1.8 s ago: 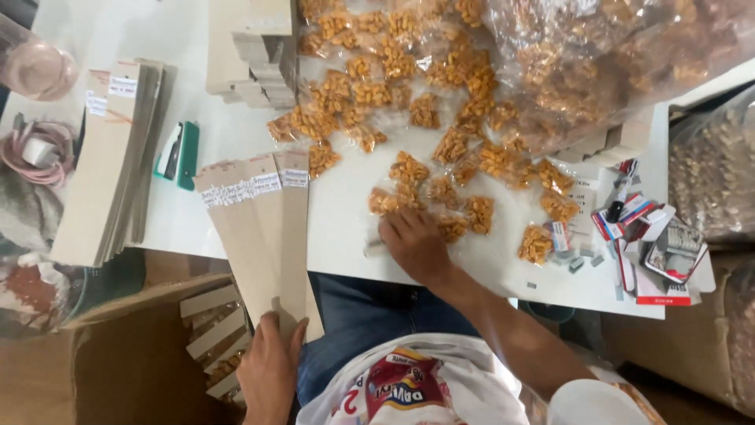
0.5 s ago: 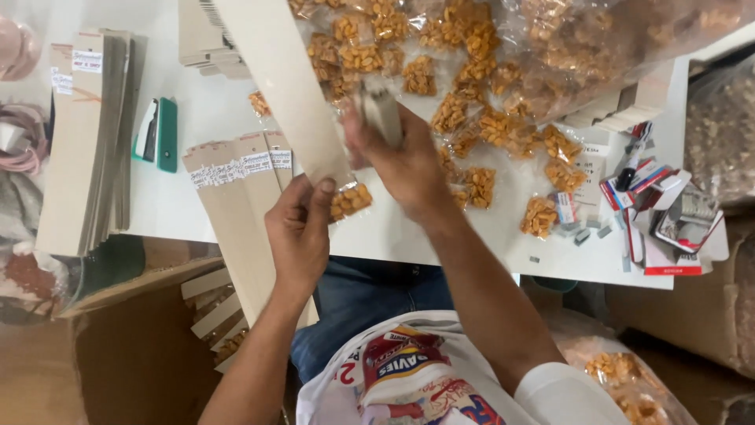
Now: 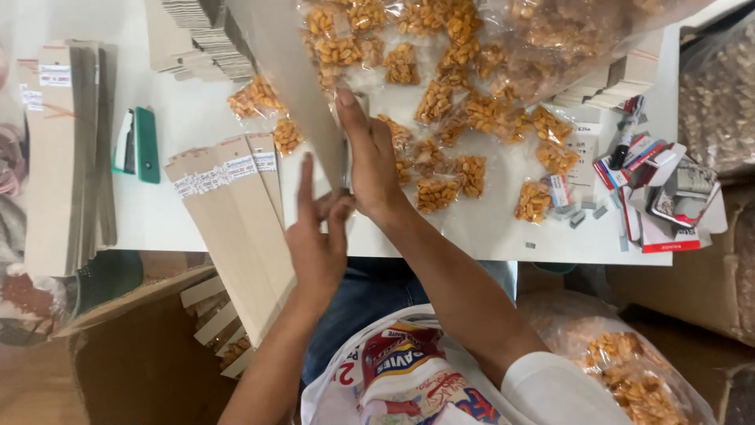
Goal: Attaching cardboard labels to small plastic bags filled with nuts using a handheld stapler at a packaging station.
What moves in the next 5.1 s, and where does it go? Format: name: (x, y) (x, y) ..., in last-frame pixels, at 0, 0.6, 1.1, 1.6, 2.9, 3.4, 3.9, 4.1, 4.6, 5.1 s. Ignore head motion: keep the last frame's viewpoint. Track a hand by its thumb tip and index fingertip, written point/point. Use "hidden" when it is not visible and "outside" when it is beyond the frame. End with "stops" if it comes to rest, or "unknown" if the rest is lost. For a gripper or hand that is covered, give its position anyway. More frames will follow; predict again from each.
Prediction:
beige metal stapler: (352, 148) (433, 133) (355, 160) (344, 136) (384, 160) (334, 134) (320, 130) (340, 92) (327, 126) hidden
labelled cardboard strip: (301, 77) (257, 70) (205, 92) (188, 91) (221, 84) (271, 80) (293, 78) (230, 69) (260, 67) (268, 80)
small bag of nuts: (333, 200) (333, 197) (293, 205) (286, 207) (327, 207) (332, 210) (333, 200) (324, 199) (332, 204) (336, 207)
small bag of nuts: hidden (385, 134) (348, 185) hidden (323, 194) (332, 199) (324, 191) (321, 188) (326, 193) hidden
small bag of nuts: hidden hidden (383, 131) hidden (385, 122) (330, 188) (320, 181) (316, 178) (319, 186) hidden
left hand: (342, 201)/(301, 162) (310, 173)/(323, 169) (265, 190)/(274, 185) (264, 186)/(275, 175) (296, 179)/(300, 169) (310, 170)/(320, 156) (318, 176)/(329, 164) (292, 168)/(304, 180) (260, 152)/(298, 152) (311, 168)/(326, 168)
right hand: (339, 99)/(314, 127) (405, 141)/(408, 140) (346, 170)/(345, 144) (318, 154)/(328, 137) (392, 155)/(394, 148) (312, 152)/(324, 132) (311, 72)/(293, 59) (361, 90)/(349, 69) (311, 141)/(323, 125) (292, 71)/(282, 77)

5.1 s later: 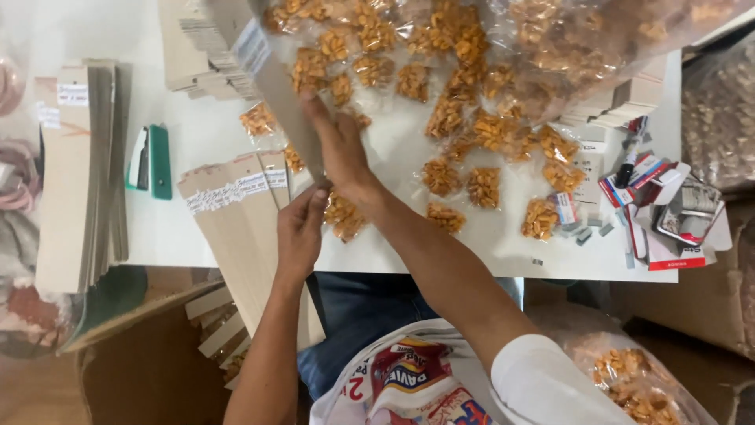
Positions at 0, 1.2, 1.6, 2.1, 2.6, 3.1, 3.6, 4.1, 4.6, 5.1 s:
beige metal stapler: hidden (325, 145) (392, 93) (382, 84) (345, 132) (325, 121) (369, 113) (291, 107) (278, 104) (315, 117)
labelled cardboard strip: (283, 100) (299, 113) (260, 117) (268, 125) (296, 125) (305, 129) (264, 152) (272, 151) (258, 160) (287, 142)
small bag of nuts: (347, 224) (352, 233) (355, 231) (359, 240) (354, 243) (368, 239) (352, 247) (348, 249) (363, 238) (366, 240)
small bag of nuts: hidden hidden (344, 112) (344, 112) (344, 112) (330, 132) (313, 155) (306, 184) (302, 190) hidden
left hand: (323, 186)/(338, 186) (319, 184)/(313, 214) (295, 173)/(298, 166) (296, 173)/(292, 165) (312, 165)/(320, 183) (320, 183)/(330, 204) (267, 178)/(269, 172) (274, 165)/(295, 180) (271, 184)/(288, 203) (275, 149)/(301, 167)
right hand: (308, 94)/(296, 98) (319, 84)/(299, 110) (398, 105)/(404, 82) (392, 94)/(391, 72) (329, 155)/(345, 157) (301, 77)/(295, 116) (335, 126)/(339, 131) (258, 119)/(275, 115) (270, 117)/(280, 77) (291, 138)/(305, 124)

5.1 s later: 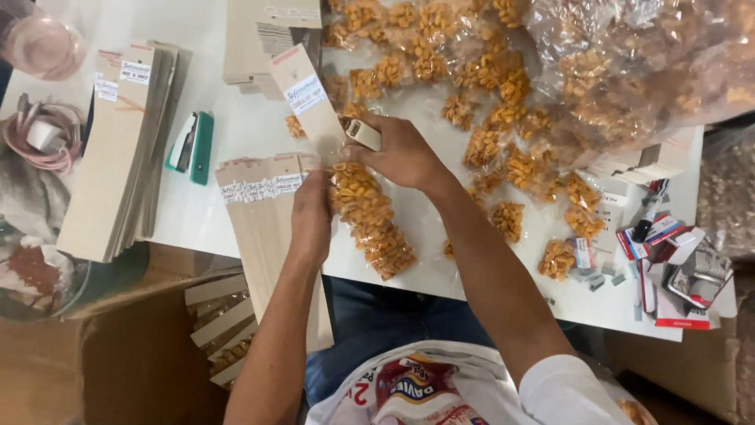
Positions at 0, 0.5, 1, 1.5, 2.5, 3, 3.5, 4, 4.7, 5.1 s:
beige metal stapler: (363, 135) (413, 119) (499, 101) (415, 105) (402, 130) (393, 131) (483, 195) (498, 223) (489, 197) (479, 105)
labelled cardboard strip: (334, 153) (382, 163) (377, 157) (391, 170) (395, 188) (402, 206) (143, 382) (114, 359) hidden hidden
small bag of nuts: (393, 259) (419, 264) (425, 270) (431, 278) (436, 289) (432, 293) (280, 328) hidden hidden hidden
left hand: (323, 158)/(341, 179) (378, 180)/(391, 183) (366, 167)/(368, 160) (377, 154)/(385, 183) (356, 143)/(378, 148) (383, 181)/(379, 199) (88, 394)/(95, 403) (109, 365)/(120, 354) (274, 294)/(259, 273) (349, 291)/(313, 258)
right hand: (338, 150)/(352, 139) (411, 76)/(376, 101) (463, 98)/(479, 79) (388, 119)/(405, 102) (384, 141)/(394, 129) (406, 77)/(388, 126) (478, 146)/(469, 166) (496, 186)/(481, 206) (473, 199)/(496, 170) (465, 104)/(492, 72)

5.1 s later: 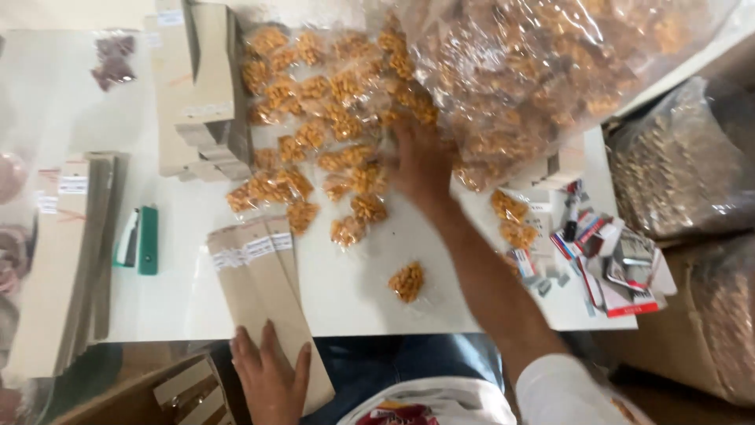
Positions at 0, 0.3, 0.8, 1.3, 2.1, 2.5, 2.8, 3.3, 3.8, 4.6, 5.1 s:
beige metal stapler: (389, 153) (387, 75) (371, 133) (414, 183) (392, 174) (393, 186) (393, 194) (479, 182) (385, 239) (398, 194) (386, 219)
labelled cardboard strip: (271, 307) (271, 307) (271, 307) (260, 292) (243, 274) (218, 226) (257, 196) (351, 223) (330, 148) (323, 156) (386, 159)
small bag of nuts: hidden hidden hidden hidden hidden hidden hidden hidden (354, 275) (363, 253) (390, 270)
left hand: (309, 349)/(266, 324) (329, 347)/(270, 323) (296, 332)/(248, 316) (285, 354)/(256, 362) (259, 349)/(255, 353) (229, 322)/(224, 314) (252, 290)/(241, 273) (327, 294)/(309, 268) (330, 233)/(353, 242) (346, 230)/(351, 212) (365, 254)/(355, 231)
right hand: (378, 155)/(392, 125) (387, 85)/(387, 56) (366, 147)/(359, 117) (394, 197)/(397, 163) (387, 187)/(375, 147) (380, 225)/(374, 208) (393, 199)/(393, 182) (465, 181)/(479, 177) (377, 253)/(373, 235) (364, 206)/(372, 194) (393, 178)/(366, 208)

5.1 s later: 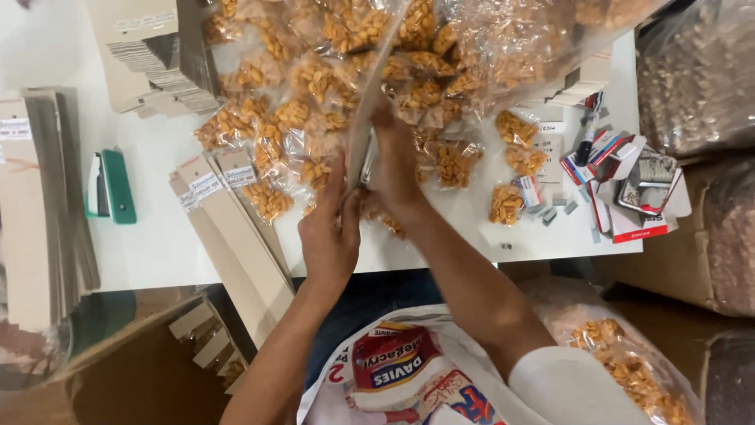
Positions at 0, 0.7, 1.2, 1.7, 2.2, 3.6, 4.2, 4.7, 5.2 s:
beige metal stapler: (370, 156) (375, 141) (360, 141) (434, 121) (360, 116) (336, 92) (409, 101) (363, 128) (358, 125)
labelled cardboard strip: (372, 83) (298, 67) (335, 73) (267, 66) (288, 74) (281, 75) (256, 87) (292, 90) (326, 98)
small bag of nuts: (380, 213) (349, 208) (341, 208) (335, 207) (349, 208) (340, 213) (350, 211) (353, 219) (359, 216)
left hand: (352, 196)/(339, 171) (309, 159)/(328, 165) (344, 188)/(356, 193) (311, 175)/(317, 166) (320, 166)/(339, 180) (306, 163)/(316, 192) (303, 168)/(303, 152) (298, 154)/(316, 158) (341, 176)/(347, 202)
right hand: (374, 105)/(348, 144) (357, 153)/(359, 135) (359, 82)/(333, 107) (387, 134)/(394, 132) (331, 133)/(347, 123) (308, 102)/(315, 116) (418, 104)/(411, 93) (346, 141)/(352, 126) (349, 80)/(322, 97)

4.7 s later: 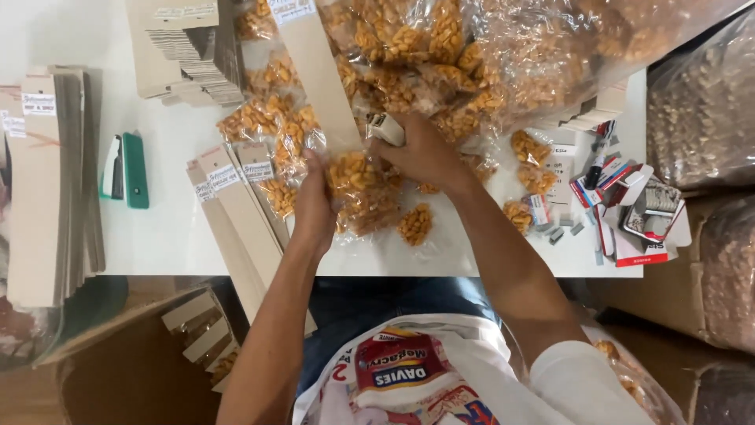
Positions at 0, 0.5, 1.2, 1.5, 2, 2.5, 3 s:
beige metal stapler: (386, 129) (383, 125) (378, 120) (382, 86) (394, 122) (455, 160) (394, 130)
labelled cardboard strip: (321, 85) (356, 96) (330, 85) (334, 87) (366, 95) (384, 115) (335, 123)
small bag of nuts: (368, 217) (376, 214) (371, 218) (371, 220) (389, 217) (400, 248) (389, 259)
left hand: (322, 148)/(335, 155) (363, 174)/(365, 199) (321, 153)/(329, 148) (339, 149)/(337, 181) (358, 155)/(369, 170) (375, 187)/(384, 187) (343, 201)/(349, 207)
right hand: (369, 140)/(374, 126) (384, 80)/(353, 94) (357, 139)/(360, 117) (358, 90)/(353, 94) (398, 76)/(364, 81) (490, 157)/(476, 131) (580, 219)/(578, 218)

